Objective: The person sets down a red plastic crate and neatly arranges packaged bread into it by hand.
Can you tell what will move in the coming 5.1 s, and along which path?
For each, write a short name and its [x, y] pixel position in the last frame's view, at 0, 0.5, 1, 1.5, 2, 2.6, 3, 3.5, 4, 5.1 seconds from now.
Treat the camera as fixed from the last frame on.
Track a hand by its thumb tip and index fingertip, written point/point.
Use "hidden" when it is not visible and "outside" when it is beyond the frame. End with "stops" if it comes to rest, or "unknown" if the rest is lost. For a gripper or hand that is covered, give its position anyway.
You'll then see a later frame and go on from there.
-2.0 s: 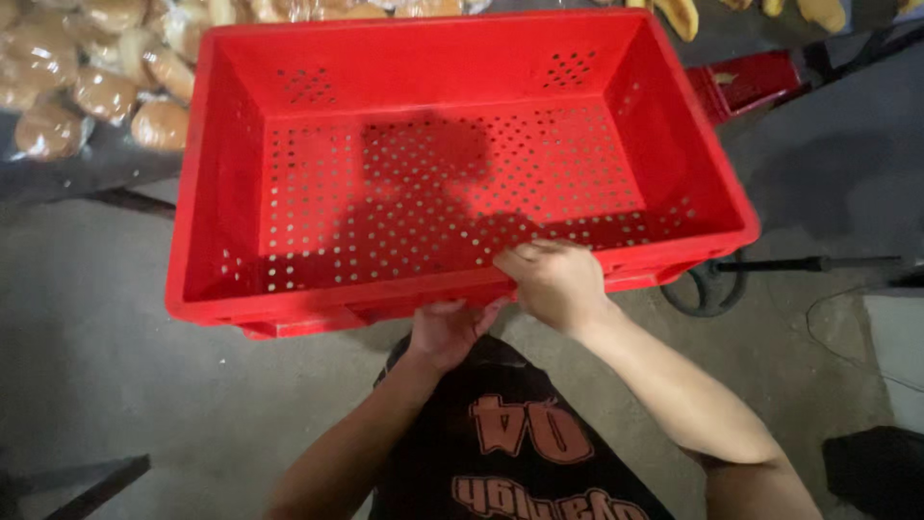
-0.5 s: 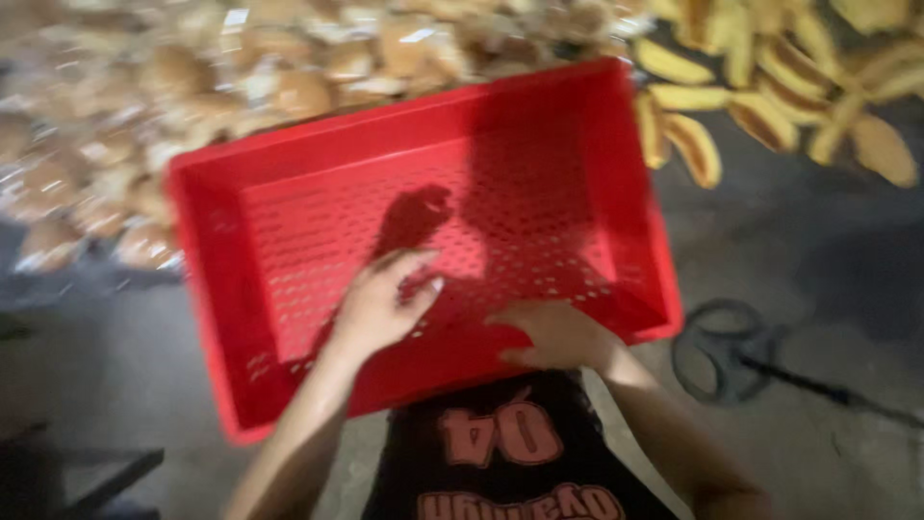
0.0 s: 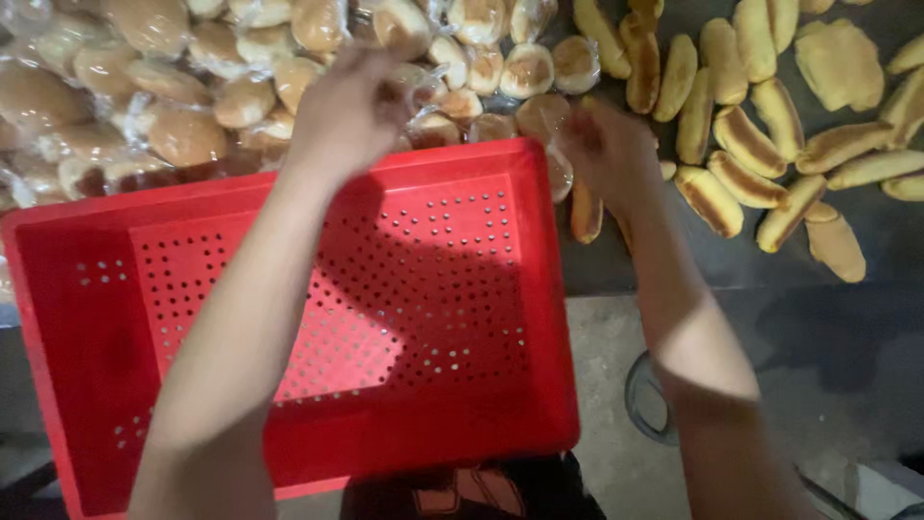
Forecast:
pair of wrapped buns: hidden hidden [475, 66] [466, 66] [462, 130] [518, 361] [543, 349] stops
pair of wrapped buns: [552, 68] [540, 64] [580, 58] [543, 51] [666, 100] [490, 302] [519, 313] [528, 304] [532, 296] [524, 303]
pair of wrapped buns: hidden hidden hidden hidden hidden hidden hidden hidden [419, 87] [401, 81]
pair of wrapped buns: [547, 142] [547, 142] [547, 142] [547, 142] [547, 142] [547, 142] [547, 142] [547, 142] [570, 133] [586, 76]
left hand: [399, 110]/[406, 62] [399, 42]/[400, 18] [453, 99]/[476, 56] [473, 106]/[477, 46] [458, 184]/[461, 91] [503, 393]/[515, 322] [517, 361]/[530, 326] [526, 342]/[515, 277] [547, 327]/[516, 260] [379, 101]/[374, 110]
right hand: [565, 143]/[576, 131] [516, 93]/[547, 50] [570, 71]/[599, 52] [521, 76]/[547, 47] [617, 132]/[651, 94] [490, 327]/[475, 302] [502, 313]/[497, 280] [549, 224]/[549, 211] [567, 174]/[567, 147] [573, 114]/[600, 51]

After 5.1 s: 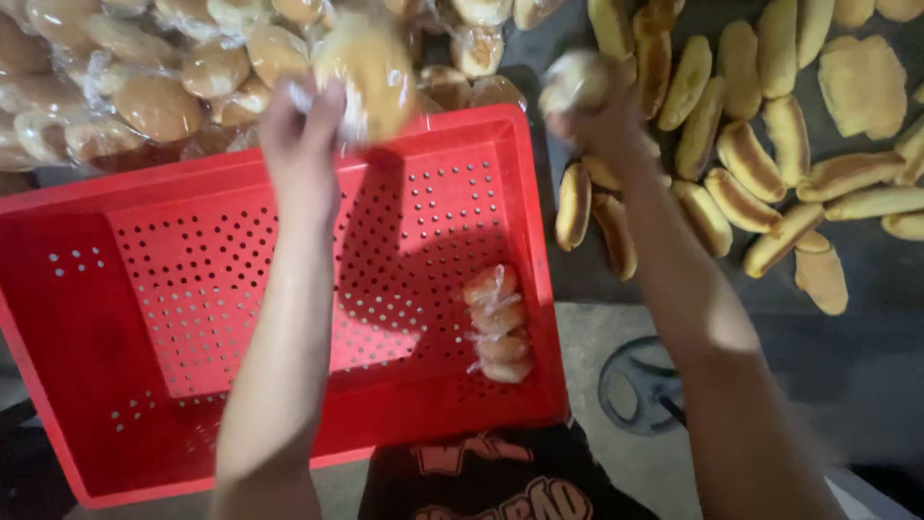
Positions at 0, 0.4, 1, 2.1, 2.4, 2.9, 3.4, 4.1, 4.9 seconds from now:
pair of wrapped buns: [364, 79] [488, 272] stops
pair of wrapped buns: [577, 87] [422, 203] [484, 218] [478, 223] [483, 233] [477, 217] stops
wrapped bun: hidden hidden hidden [488, 40] [438, 194] [464, 188] [475, 202] [481, 193] [485, 189]
wrapped bun: hidden hidden hidden [483, 11] [430, 151] [451, 167] [478, 194] [407, 432] [439, 380]
left hand: [341, 96]/[336, 105] [469, 243]/[471, 230] [475, 195]/[473, 183] [484, 209]/[466, 183] [479, 216]/[447, 173] [464, 176]/[456, 155] [448, 198]/[466, 169] [472, 190]/[471, 185] [485, 183]/[466, 156]
right hand: [561, 125]/[599, 56] [427, 239]/[411, 176] [489, 21]/[497, 3] [487, 37]/[507, 0] [456, 212]/[439, 179] [489, 208]/[477, 188] [489, 215]/[483, 179] [466, 336]/[421, 359] [441, 408]/[423, 377]

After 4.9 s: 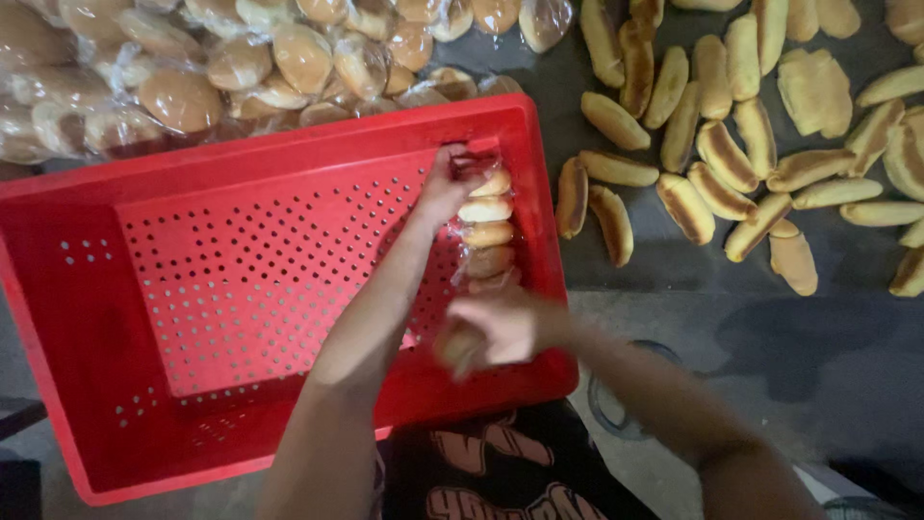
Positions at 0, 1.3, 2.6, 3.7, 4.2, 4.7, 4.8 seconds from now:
wrapped bun: [487, 182] [474, 143] stops
wrapped bun: [462, 347] [519, 47] [509, 72] [446, 281] [449, 293] [451, 279] [451, 279]
pair of wrapped buns: hidden hidden [347, 2] [470, 337] stops
left hand: [487, 176]/[467, 152] [514, 223]/[472, 181] [359, 37]/outside [451, 338]/[436, 299] [412, 298]/[395, 260] [311, 53]/[307, 30] [310, 59]/[306, 16]
right hand: [466, 371]/[446, 346] [520, 54]/[551, 16] [506, 78]/[520, 39] [448, 313]/[432, 281] [436, 309]/[427, 284] [440, 28]/outside [436, 19]/outside

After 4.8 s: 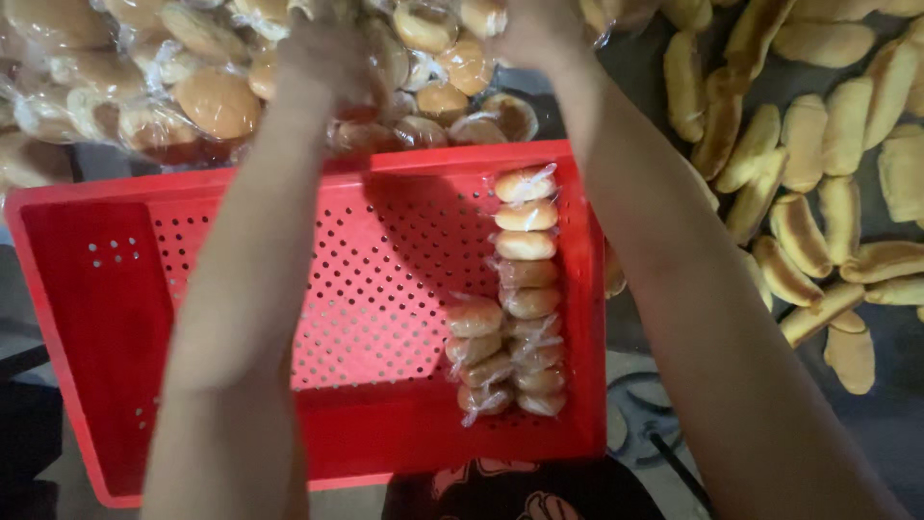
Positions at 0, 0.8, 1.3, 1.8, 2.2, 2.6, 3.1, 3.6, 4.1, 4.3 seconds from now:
pair of wrapped buns: hidden [449, 53] [446, 168] [465, 291] stops
pair of wrapped buns: [491, 17] [526, 22] [719, 179] [451, 240] [453, 222] [456, 220] [469, 215] [475, 240] [463, 240] [469, 231]
wrapped bun: hidden hidden hidden hidden hidden [527, 69] [571, 196] [472, 222] [453, 201] [462, 191]
left hand: [360, 83]/[362, 34] [464, 72]/outside [457, 213]/[451, 152] [458, 282]/[441, 235] [443, 247]/[412, 196] [438, 232]/[417, 194] [458, 183]/[449, 180] [469, 212]/[440, 181] [467, 223]/[437, 187] [429, 247]/[398, 210]
right hand: [504, 42]/[497, 7] [518, 30]/[535, 2] [789, 196]/[721, 179] [468, 282]/[438, 234] [485, 147]/[478, 131] [520, 74]/[533, 56] [555, 218]/[579, 171] [478, 268]/[486, 233] [471, 234]/[457, 216] [549, 248]/[559, 226]

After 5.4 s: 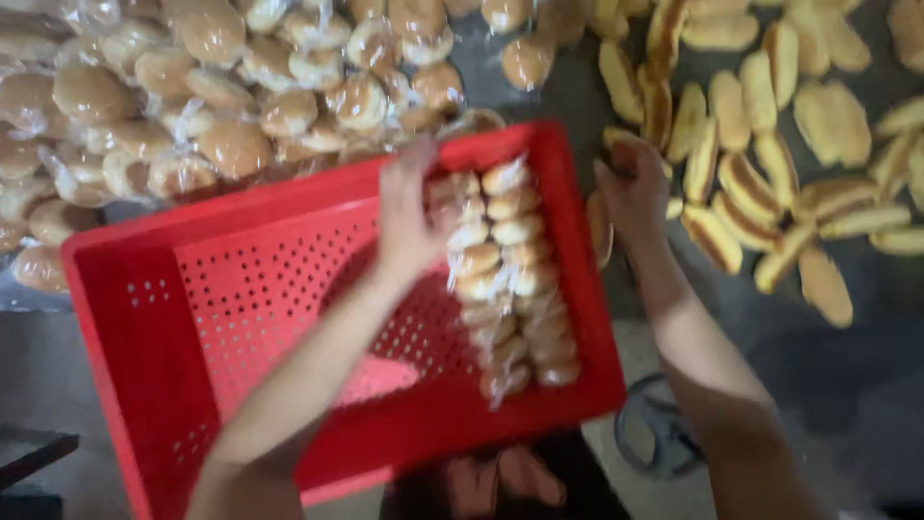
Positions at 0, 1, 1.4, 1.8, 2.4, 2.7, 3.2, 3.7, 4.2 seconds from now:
pair of wrapped buns: hidden outside outside outside [419, 377] [458, 383] [461, 388] stops
pair of wrapped buns: [528, 61] outside [566, 11] [624, 82] [435, 291] [429, 335] [434, 334] [446, 334] [444, 341]
left hand: [450, 196]/[427, 148] outside [508, 25]/outside [504, 34]/outside [431, 399]/[427, 351] [457, 397]/[437, 352] [444, 379]/[400, 330] [441, 362]/[410, 287] [364, 91]/[337, 71]
right hand: [596, 168]/[615, 146] [533, 47]/outside [543, 62]/[564, 18] [623, 105]/[641, 68] [451, 315]/[445, 259] [431, 358]/[415, 317] [436, 339]/[413, 329] [439, 106]/[438, 72] [460, 94]/[447, 66]

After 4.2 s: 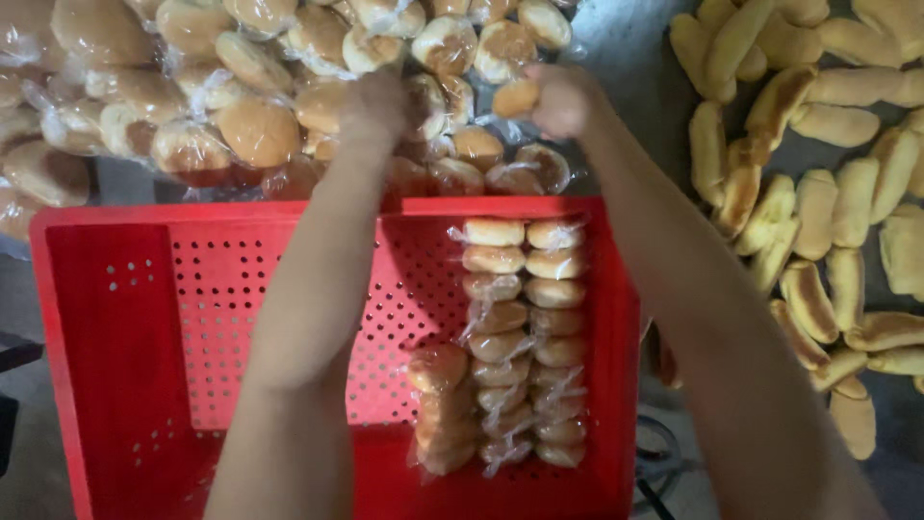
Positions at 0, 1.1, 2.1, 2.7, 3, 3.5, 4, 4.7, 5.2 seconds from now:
pair of wrapped buns: [411, 105] [450, 58] [409, 284] [437, 341] stops
pair of wrapped buns: [515, 95] [550, 50] [734, 152] [410, 316] [413, 287] [422, 289] [430, 306] [419, 303] [419, 303]
wrapped bun: hidden hidden hidden hidden hidden [476, 127] [435, 250] [427, 247] [424, 234]
left hand: [424, 101]/[398, 70] [478, 69]/outside [426, 323]/[398, 240] [429, 326]/[382, 286] [423, 329]/[376, 283] [407, 261]/[396, 244] [427, 268]/[393, 233] [398, 307]/[376, 268] [428, 369]/[404, 338]
right hand: [528, 123]/[521, 85] [544, 61]/[544, 40] [777, 180]/[756, 139] [426, 327]/[395, 295] [444, 195]/[438, 182] [471, 156]/[475, 120] [463, 296]/[447, 286] [410, 308]/[405, 283] [602, 344]/[605, 328]

